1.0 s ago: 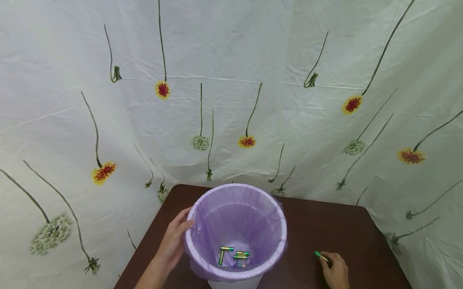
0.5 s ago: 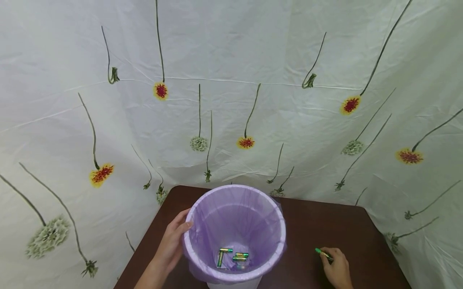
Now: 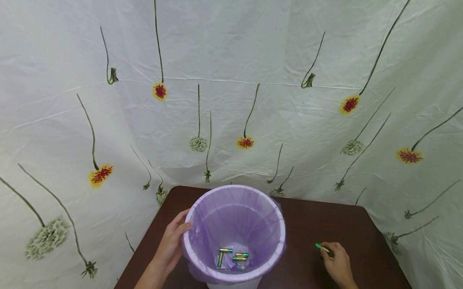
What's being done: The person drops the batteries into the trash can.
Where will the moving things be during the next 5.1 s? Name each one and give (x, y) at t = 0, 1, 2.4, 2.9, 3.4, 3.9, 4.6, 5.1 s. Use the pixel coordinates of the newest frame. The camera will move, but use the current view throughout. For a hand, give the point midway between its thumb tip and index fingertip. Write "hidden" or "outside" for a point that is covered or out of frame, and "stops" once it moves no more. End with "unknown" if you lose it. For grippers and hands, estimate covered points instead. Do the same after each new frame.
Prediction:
green and gold battery: (323, 248) (321, 240) (316, 227) (316, 221) (315, 215) (312, 211) (301, 205) (294, 202)
right hand: (310, 247) (308, 239) (304, 226) (304, 220) (303, 215) (300, 210) (289, 205) (282, 201)

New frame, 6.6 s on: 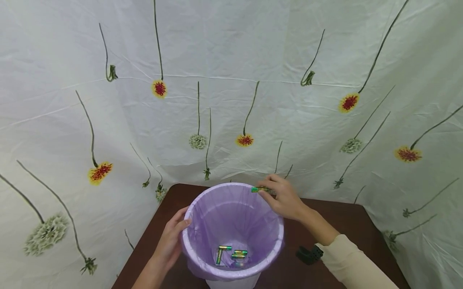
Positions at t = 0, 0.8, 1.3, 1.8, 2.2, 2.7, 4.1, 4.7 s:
green and gold battery: (260, 190) (246, 189) (225, 247) stops
right hand: (248, 190) (234, 188) (237, 184) (246, 185) (256, 186) (270, 189) (304, 202) (312, 211)

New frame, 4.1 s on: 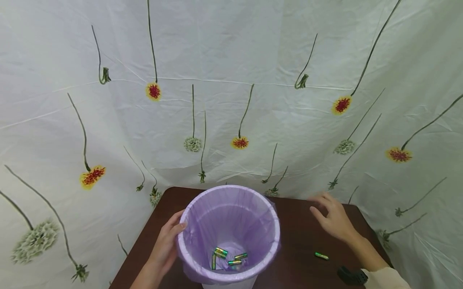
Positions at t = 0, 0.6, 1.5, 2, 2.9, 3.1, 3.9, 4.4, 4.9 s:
right hand: (299, 204) (308, 212) (312, 227) (314, 235) (312, 257) (312, 256) (312, 255) (313, 252) (310, 247)

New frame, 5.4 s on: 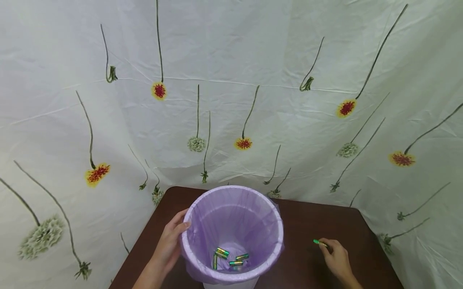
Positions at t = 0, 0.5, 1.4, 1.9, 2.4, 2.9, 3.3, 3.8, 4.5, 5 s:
green and gold battery: (320, 243) (321, 238) (320, 229) (318, 223) (314, 217) (314, 208) (313, 201) (306, 193) (292, 188) (275, 186)
right hand: (310, 243) (310, 237) (309, 228) (307, 222) (303, 216) (304, 208) (303, 201) (296, 193) (281, 188) (266, 187)

